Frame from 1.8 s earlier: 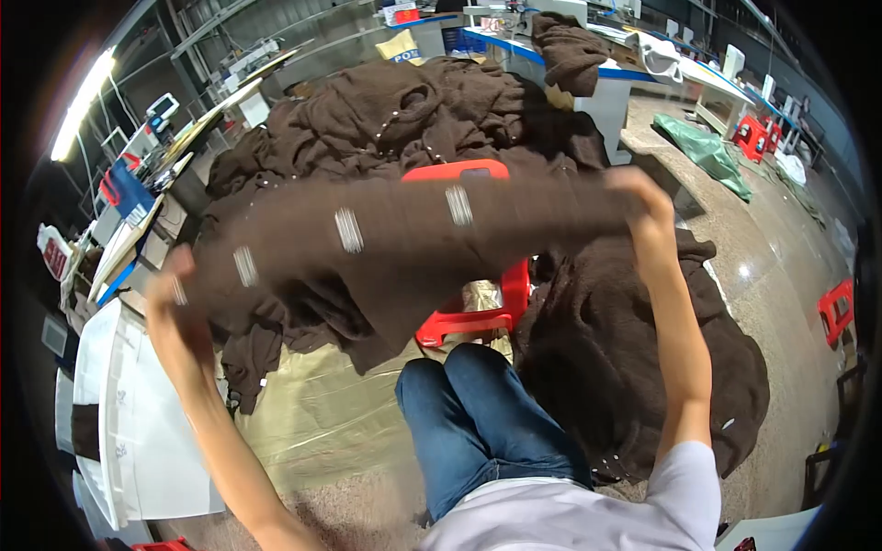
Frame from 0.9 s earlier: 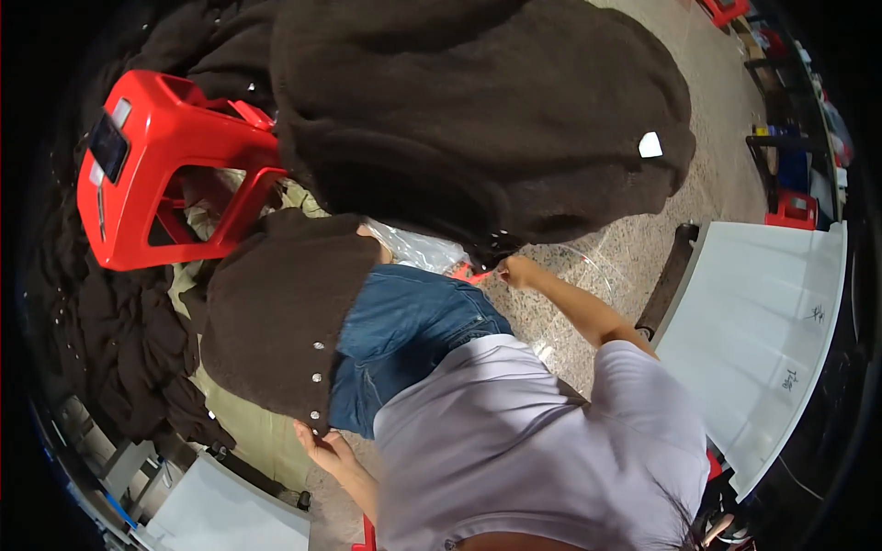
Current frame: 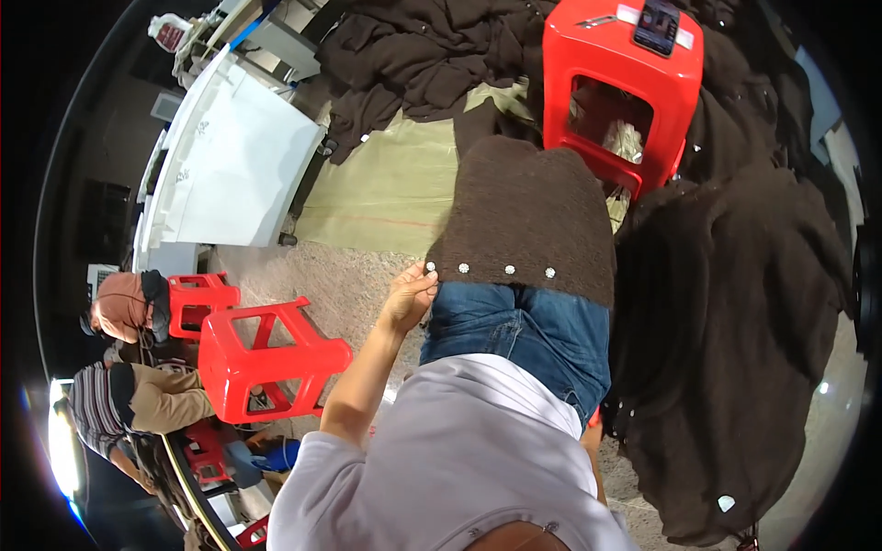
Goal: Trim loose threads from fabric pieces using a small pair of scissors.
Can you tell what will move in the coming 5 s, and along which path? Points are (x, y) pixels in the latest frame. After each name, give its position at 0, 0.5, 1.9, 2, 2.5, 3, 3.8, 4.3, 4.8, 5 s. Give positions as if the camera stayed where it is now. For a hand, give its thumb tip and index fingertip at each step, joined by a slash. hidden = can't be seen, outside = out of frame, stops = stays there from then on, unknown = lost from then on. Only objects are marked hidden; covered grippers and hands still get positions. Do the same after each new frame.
brown buttoned cardigan: (531, 220) (510, 213) (515, 204) (516, 205) (523, 207) (529, 231) (541, 208) (513, 117) (513, 220) (537, 231)
orange air blow gun: (594, 416) (498, 320) (556, 331) (558, 336) (591, 344) (604, 289) (512, 211) hidden (779, 292) (603, 283)
left hand: (429, 275)/(428, 265) (416, 254)/(424, 258) (493, 241)/(505, 257) (491, 240)/(500, 262) (533, 252)/(540, 260) (571, 392)/(588, 394) (488, 217)/(477, 196) (384, 127)/(389, 106) (491, 293)/(496, 300) (434, 269)/(459, 281)
right hand: (586, 423)/(590, 417) (503, 338)/(527, 324) (549, 346)/(570, 342) (550, 349)/(573, 348) (580, 357)/(601, 362) (578, 305)/(606, 287) (518, 249)/(512, 228) unknown

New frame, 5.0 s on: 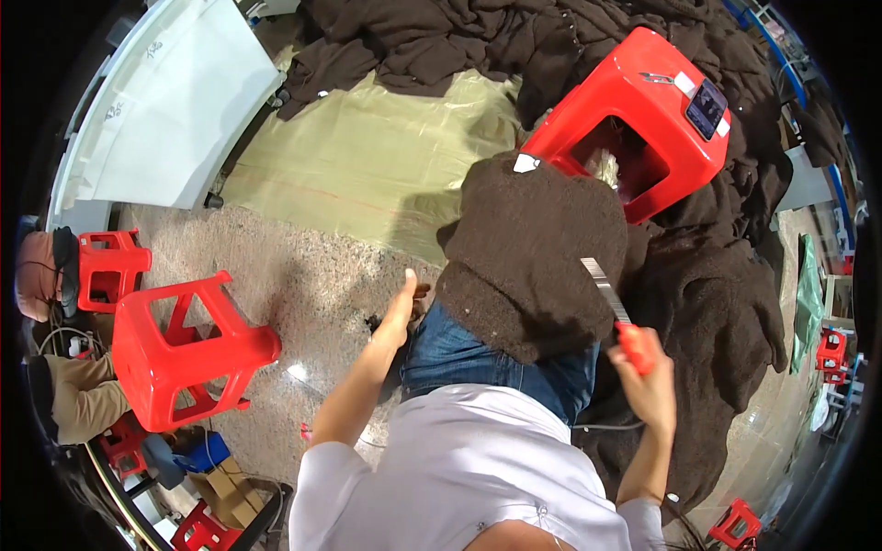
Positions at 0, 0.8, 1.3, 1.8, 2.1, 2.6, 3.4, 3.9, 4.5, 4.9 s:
brown buttoned cardigan: (535, 255) (530, 246) (539, 243) (540, 245) (541, 244) (536, 241) (437, 188) (349, 223) (335, 235) (335, 235)
orange air blow gun: (634, 346) (534, 342) (545, 349) (560, 362) (558, 364) (662, 340) (704, 384) (669, 324) (611, 427) (637, 378)
brown buttoned cardigan: (703, 351) (703, 351) (703, 351) (703, 351) (703, 351) (703, 351) (703, 351) (703, 351) (743, 389) (833, 364)
left hand: (417, 273)/(436, 287) (412, 248)/(419, 256) (435, 257)/(441, 256) (457, 273)/(450, 272) (453, 269)/(445, 259) (580, 329)/(608, 314) (247, 128)/(243, 119) (300, 203)/(295, 196) (685, 285)/(693, 319) (549, 40)/(576, 60)
right hand: (618, 358)/(627, 343) (521, 358)/(547, 345) (532, 363)/(558, 354) (549, 373)/(575, 365) (550, 374)/(573, 365) (650, 331)/(643, 336) (693, 377)/(712, 379) (665, 339)/(678, 328) (598, 434)/(610, 409) (617, 385)/(631, 366)

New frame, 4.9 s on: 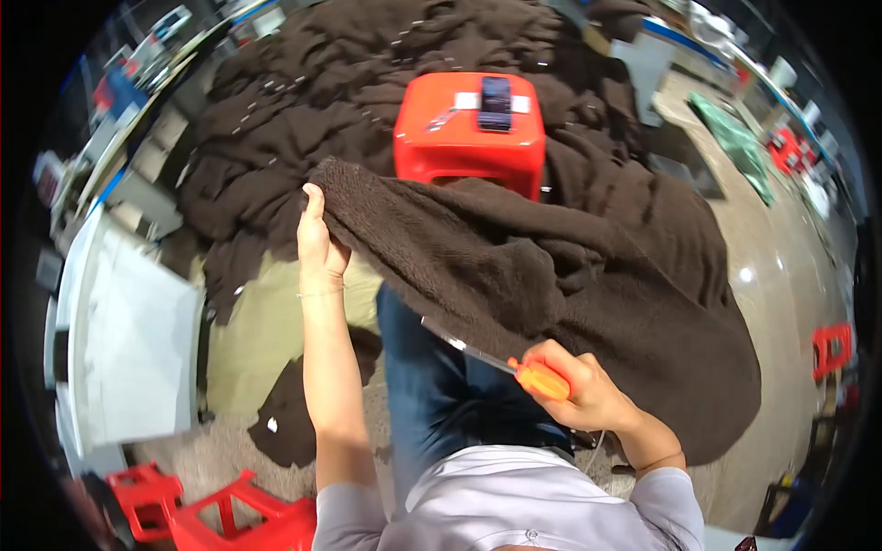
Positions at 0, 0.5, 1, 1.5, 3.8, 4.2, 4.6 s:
orange air blow gun: (540, 379) (476, 383) (449, 380) (456, 386) (558, 308) (531, 365) (574, 389)
brown buttoned cardigan: (551, 282) (425, 313) (431, 315) (437, 314) (400, 302) (458, 320) (416, 361)
left hand: (315, 187)/(348, 180) (331, 325)/(337, 314) (327, 332)/(334, 320) (347, 345)/(353, 333) (213, 314)/(228, 307) (388, 362)/(384, 348) (328, 366)/(303, 322)
right hand: (528, 396)/(525, 375) (473, 402)/(466, 370) (444, 394)/(456, 378) (453, 400)/(470, 384) (544, 324)/(556, 306) (530, 384)/(535, 351) (560, 426)/(549, 398)

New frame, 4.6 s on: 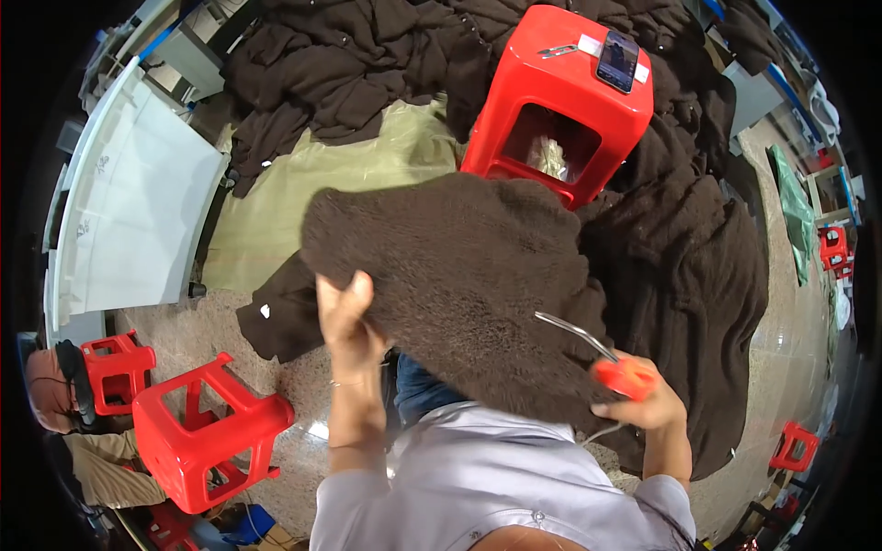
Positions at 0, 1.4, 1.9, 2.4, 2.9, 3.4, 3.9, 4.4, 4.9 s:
orange air blow gun: (622, 377) (495, 366) (509, 357) (503, 390) (515, 359) (530, 388) (532, 359) (564, 352) (575, 386)
brown buttoned cardigan: (462, 289) (482, 278) (488, 273) (487, 277) (499, 273) (504, 276) (502, 266) (501, 267) (516, 271)
left hand: (376, 270)/(355, 209) (366, 293)/(364, 283) (393, 295)/(406, 285) (379, 305)/(388, 302) (423, 322)/(428, 301) (376, 278)/(397, 279) (443, 290)/(443, 289) (476, 306)/(470, 288) (419, 234)/(424, 226)
right hand: (595, 411)/(594, 377) (481, 384)/(498, 364) (493, 371)/(510, 354) (496, 400)/(512, 381) (497, 370)/(514, 355) (518, 396)/(533, 379) (514, 370)/(533, 358) (546, 357)/(560, 347) (559, 390)/(571, 378)

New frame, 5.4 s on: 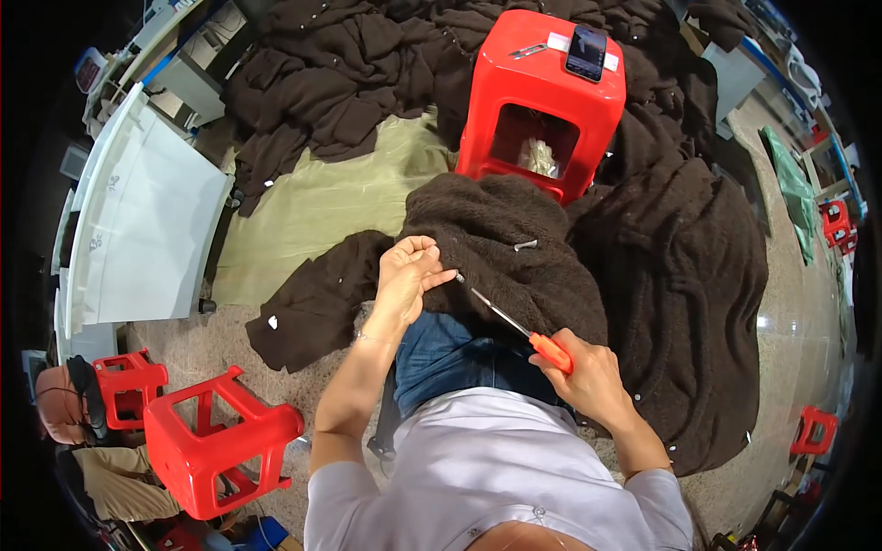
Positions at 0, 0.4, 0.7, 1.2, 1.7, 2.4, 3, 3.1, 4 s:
orange air blow gun: (549, 351) (545, 351) (602, 317) (666, 274) (673, 272) (653, 331) (680, 325) (679, 334) hidden
brown buttoned cardigan: (503, 255) (500, 251) (492, 275) (388, 224) (304, 234) (325, 247) stops
brown buttoned cardigan: (675, 296) (675, 296) (675, 296) (675, 296) (675, 296) (675, 296) (690, 302) (690, 299) (532, 37)
left hand: (440, 249)/(437, 244) (455, 270)/(452, 258) (399, 277)/(398, 288) (171, 179)/(161, 150) (286, 326)/(283, 312) (628, 235)/(627, 252) (649, 231)/(642, 227) (650, 214)/(649, 217) outside
right hand: (539, 361)/(556, 353) (540, 359)/(558, 350) (583, 315)/(595, 322) (651, 267)/(667, 254) (655, 286)/(686, 266) (635, 333)/(655, 318) (657, 340)/(699, 326) (671, 354)/(697, 334) unknown

